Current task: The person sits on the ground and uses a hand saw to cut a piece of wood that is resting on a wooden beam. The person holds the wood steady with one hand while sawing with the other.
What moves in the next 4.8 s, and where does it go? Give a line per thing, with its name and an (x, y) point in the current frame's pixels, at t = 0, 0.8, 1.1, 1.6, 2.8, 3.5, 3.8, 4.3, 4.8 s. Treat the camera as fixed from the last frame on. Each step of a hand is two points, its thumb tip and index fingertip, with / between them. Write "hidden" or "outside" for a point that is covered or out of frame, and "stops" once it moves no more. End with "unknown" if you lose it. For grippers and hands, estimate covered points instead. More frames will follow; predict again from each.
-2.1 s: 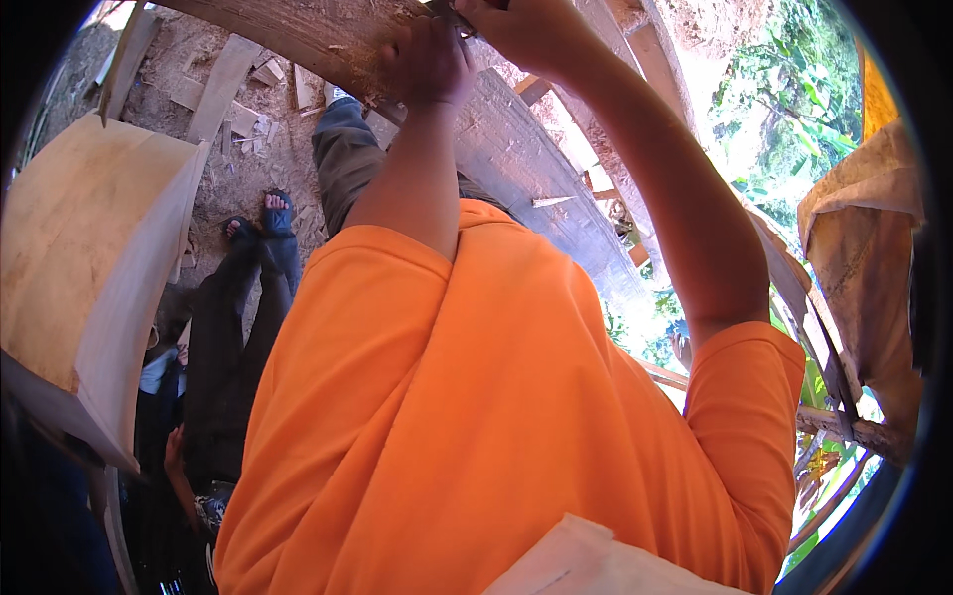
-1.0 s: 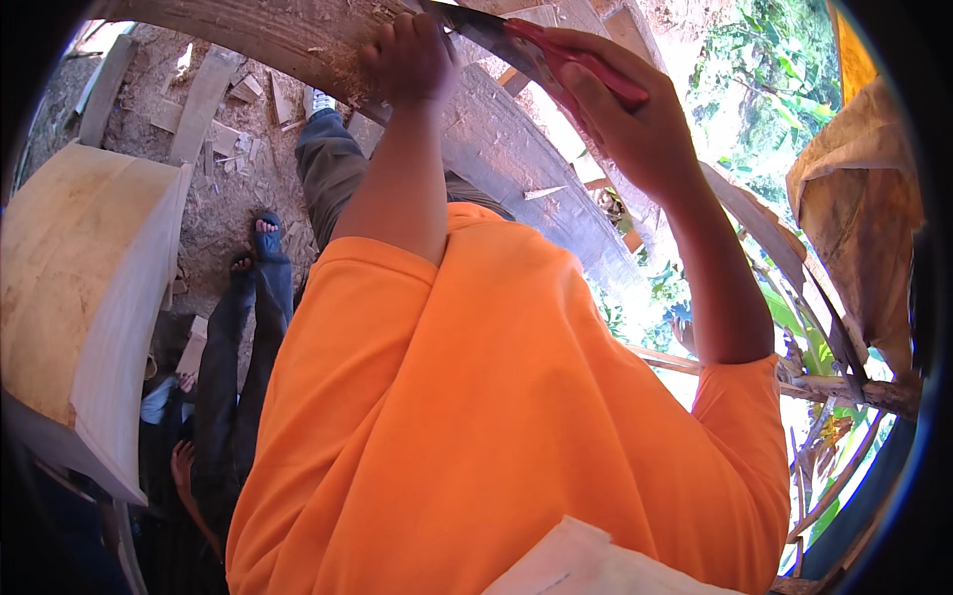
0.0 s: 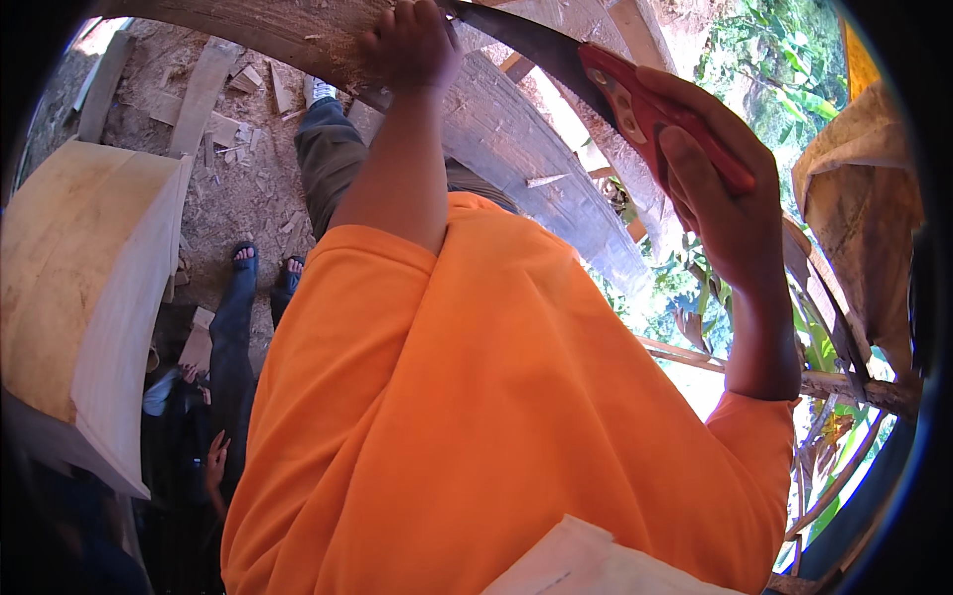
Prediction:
hand saw with red handle: (584, 74) (581, 82) (473, 21) (496, 22) (634, 117) (554, 46) (556, 57) outside (579, 81)
right hand: (646, 109)/(620, 66) (651, 125)/(631, 80) (510, 20)/(495, 8) (516, 29)/(503, 6) (709, 201)/(693, 138) (612, 84)/(586, 42) (618, 101)/(597, 59) (457, 1)/outside (638, 133)/(623, 92)

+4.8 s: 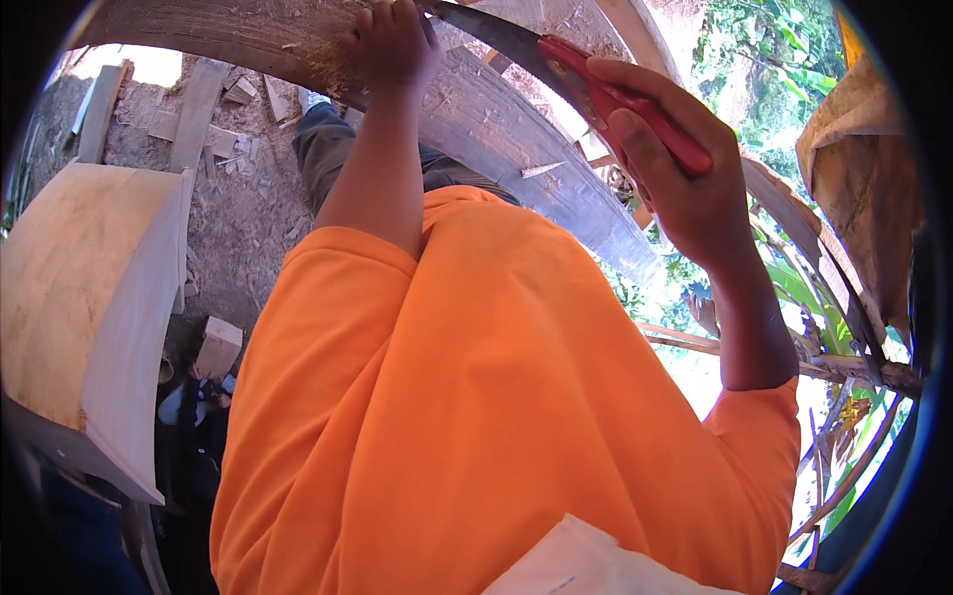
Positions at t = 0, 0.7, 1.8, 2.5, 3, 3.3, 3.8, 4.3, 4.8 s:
hand saw with red handle: (543, 59) outside (677, 216) (676, 235) (662, 203) (651, 199) (680, 156) (661, 149) (656, 132)
short pale wood strip: hidden hidden (446, 37) (433, 29) (405, 23) (406, 26) (393, 21) (385, 38) (389, 36)
left hand: (417, 13)/(403, 9) (423, 17)/(410, 16) (410, 76)/(402, 46) (385, 59)/(384, 40) (373, 57)/(362, 18) (385, 69)/(368, 29) (385, 66)/(348, 28) (290, 9)/(308, 3) (389, 63)/(362, 28)
right hand: (611, 107)/(593, 67) outside (686, 265)/(685, 233) (678, 282)/(681, 251) (672, 260)/(671, 224) (671, 261)/(667, 220) (717, 234)/(708, 185) (712, 229)/(704, 178) (708, 217)/(703, 166)

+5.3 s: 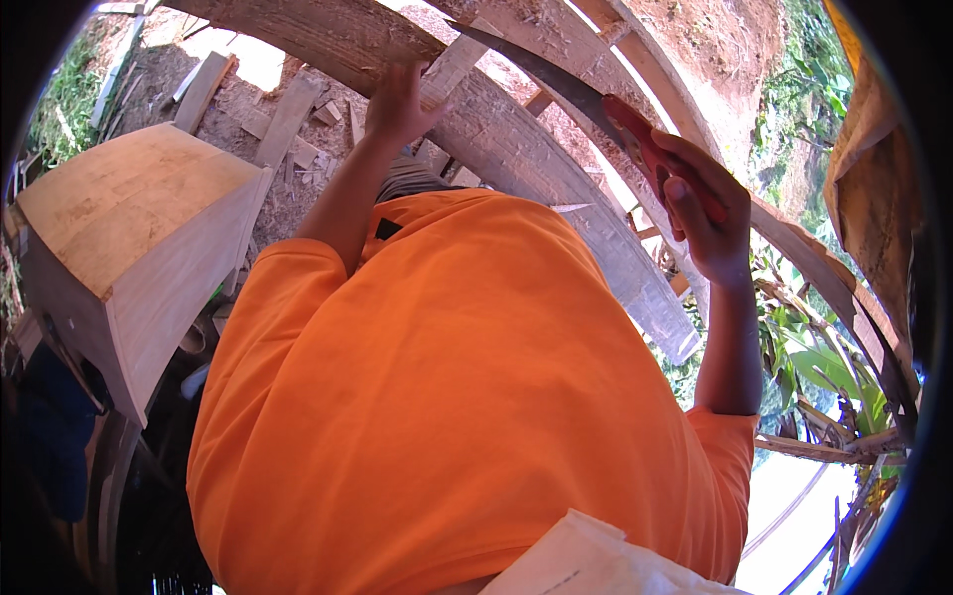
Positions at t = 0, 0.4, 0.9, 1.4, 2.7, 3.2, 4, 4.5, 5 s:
hand saw with red handle: (603, 113) (593, 108) (593, 93) (593, 92) (597, 53) (520, 25) (488, 24) (487, 39) (518, 62)
short pale wood strip: (445, 73) (458, 58) (463, 54) (463, 53) (464, 63) (466, 57) (460, 64) (460, 60) (450, 60)
left hand: (444, 101)/(424, 64) (469, 67)/(446, 41) (468, 69)/(445, 46) (467, 70)/(446, 49) (473, 72)/(449, 57) (470, 71)/(448, 55) (479, 70)/(444, 59) (474, 73)/(442, 58) (465, 75)/(429, 62)
right hand: (665, 180)/(656, 140) (655, 176)/(646, 133) (654, 165)/(645, 123) (647, 161)/(640, 118) (677, 91)/(656, 56) (559, 60)/(552, 24) (514, 54)/(506, 26) (512, 87)/(509, 46) (542, 109)/(546, 76)

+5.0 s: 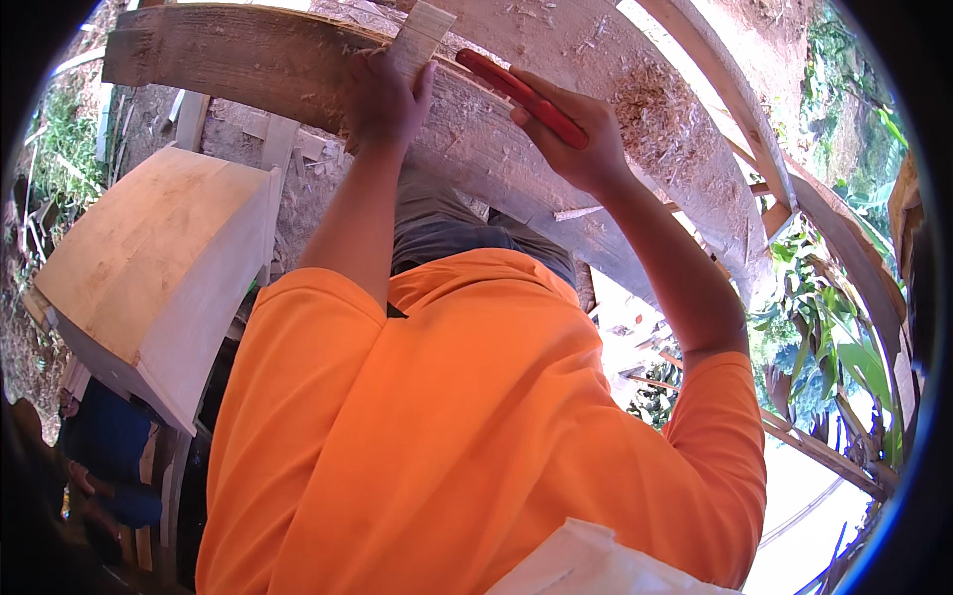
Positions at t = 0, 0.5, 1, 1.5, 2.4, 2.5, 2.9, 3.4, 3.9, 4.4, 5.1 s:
hand saw with red handle: (468, 59) (469, 47) (452, 53) (468, 54) (473, 53) (474, 52) (501, 74) (552, 112) (435, 40) (444, 40) (447, 38)
short pale wood strip: (411, 51) (403, 50) (404, 48) (405, 49) (408, 51) (410, 53) (409, 49) (410, 53) (403, 62) (393, 84) (404, 66)
left hand: (430, 68)/(383, 62) (428, 63)/(377, 50) (423, 64)/(374, 55) (422, 62)/(375, 53) (425, 59)/(378, 35) (427, 61)/(386, 31) (424, 60)/(389, 32) (427, 63)/(403, 29) (422, 60)/(372, 38) (287, 94)/(284, 76) (433, 61)/(391, 42)
right hand: (512, 119)/(512, 71) (516, 106)/(515, 61) (502, 102)/(495, 61) (514, 108)/(506, 68) (520, 106)/(518, 63) (520, 104)/(518, 62) (543, 123)/(538, 86) (582, 154)/(582, 123) (488, 90)/(478, 52) (494, 86)/(484, 49) (495, 85)/(485, 47)

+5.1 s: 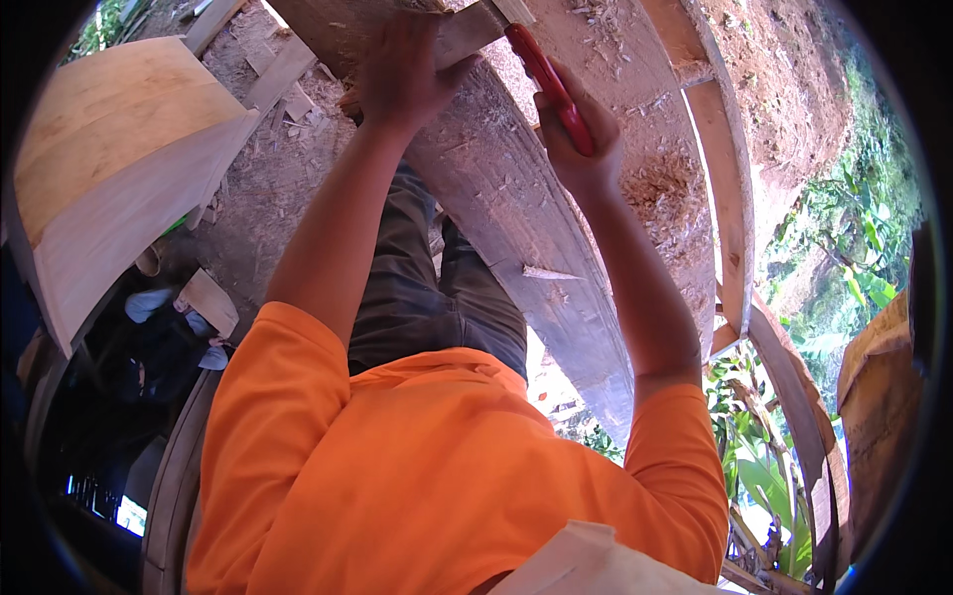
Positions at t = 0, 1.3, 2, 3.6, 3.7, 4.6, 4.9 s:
hand saw with red handle: (517, 34) (491, 3) (603, 190) (640, 61) (632, 64) (637, 92) (645, 160)
short pale wood strip: (459, 37) (463, 36) (462, 33) (470, 21) (471, 19) (465, 22) (470, 30)
right hand: (535, 104)/(549, 62) (520, 71)/(528, 25) (606, 250)/(623, 219) (689, 203)/(714, 92) (693, 202)/(716, 92) (676, 227)/(705, 134) (678, 290)/(706, 207)

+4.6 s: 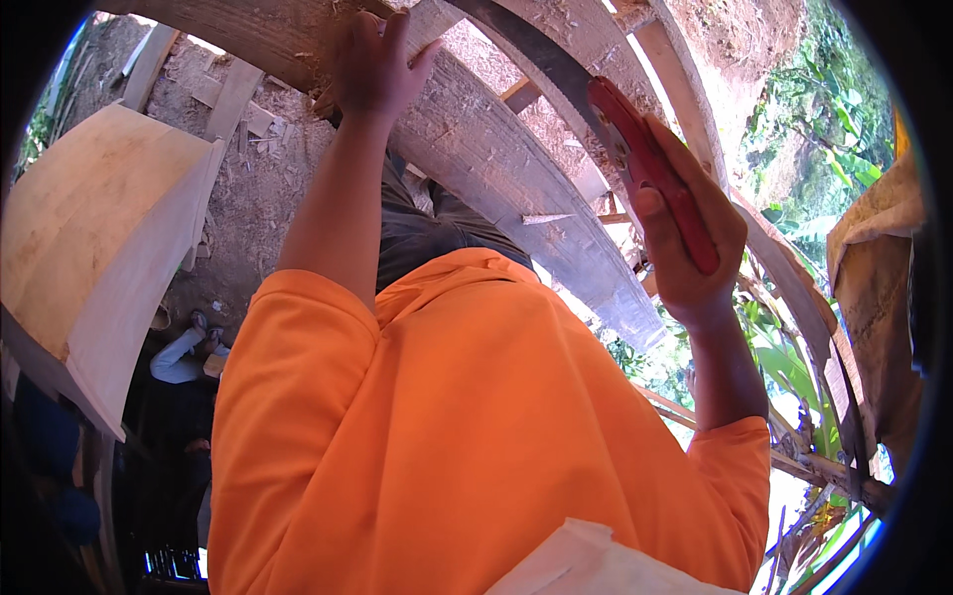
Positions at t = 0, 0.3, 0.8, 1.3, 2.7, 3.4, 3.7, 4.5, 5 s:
hand saw with red handle: (596, 98) (608, 139) (629, 152) (549, 64) (472, 20) (511, 77) (495, 56) (473, 26) (494, 49)
short pale wood strip: (423, 27) (430, 33) (428, 33) (403, 23) stops
left hand: (435, 41)/(404, 22) (439, 46)/(411, 21) (436, 42)/(412, 13) (413, 29)/(380, 4) (418, 30)/(382, 12) (420, 31)/(376, 15) (423, 35)/(385, 20) (431, 31)/(392, 15) (431, 31)/(392, 17)
right hand: (638, 193)/(650, 122) (649, 229)/(660, 166) (649, 237)/(665, 180) (568, 130)/(583, 79) (498, 89)/(511, 46) (530, 135)/(542, 100) (521, 118)/(529, 80) (500, 90)/(511, 50) (518, 107)/(529, 71)

